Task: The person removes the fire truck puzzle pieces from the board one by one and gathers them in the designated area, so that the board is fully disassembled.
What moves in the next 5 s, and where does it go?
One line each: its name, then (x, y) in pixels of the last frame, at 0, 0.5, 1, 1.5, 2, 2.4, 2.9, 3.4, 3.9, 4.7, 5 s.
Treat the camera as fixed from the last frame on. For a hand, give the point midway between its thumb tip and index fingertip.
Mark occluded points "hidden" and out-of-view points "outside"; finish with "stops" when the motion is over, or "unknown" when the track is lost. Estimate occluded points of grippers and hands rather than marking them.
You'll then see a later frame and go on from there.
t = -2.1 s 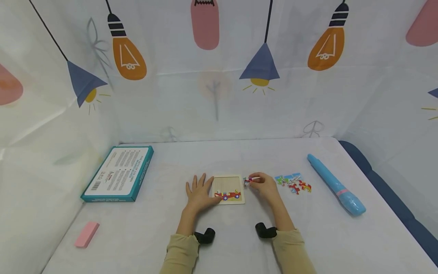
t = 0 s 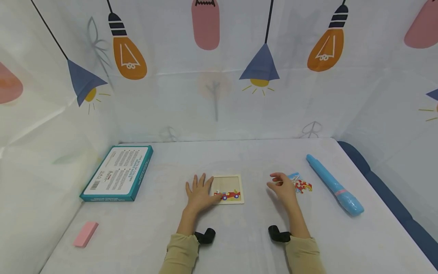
red and yellow corner puzzle piece with wheel: (236, 196) (236, 196) (236, 196) (236, 195) (243, 189) (263, 187) (285, 188) (300, 194) (308, 198) stops
right hand: (272, 181) (254, 182) (237, 194) (235, 199) (243, 190) (264, 186) (289, 188) (306, 194) (313, 197) (288, 187) (276, 185)

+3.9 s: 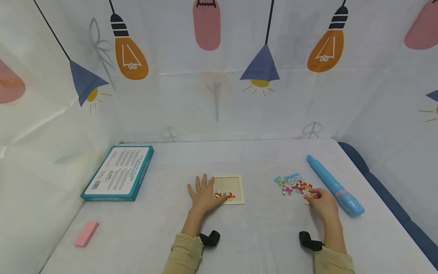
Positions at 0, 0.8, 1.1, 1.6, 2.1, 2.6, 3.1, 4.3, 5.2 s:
red edge puzzle piece with wheel: (229, 196) (229, 196) (229, 196) (229, 196) (229, 196) (226, 197) (227, 196) (281, 192) (298, 198)
right hand: (313, 197) (288, 187) (276, 185) (258, 184) (239, 188) (229, 200) (230, 200) (286, 193) (305, 200)

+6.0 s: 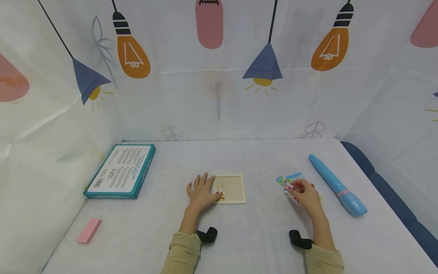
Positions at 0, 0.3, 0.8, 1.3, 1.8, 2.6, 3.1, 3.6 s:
red and white corner puzzle piece: (220, 194) (220, 194) (220, 194) (220, 194) (220, 194) (221, 194) (246, 191) (281, 197)
right hand: (293, 189) (280, 185) (258, 184) (243, 186) (223, 194) (221, 193) (248, 189) (281, 195)

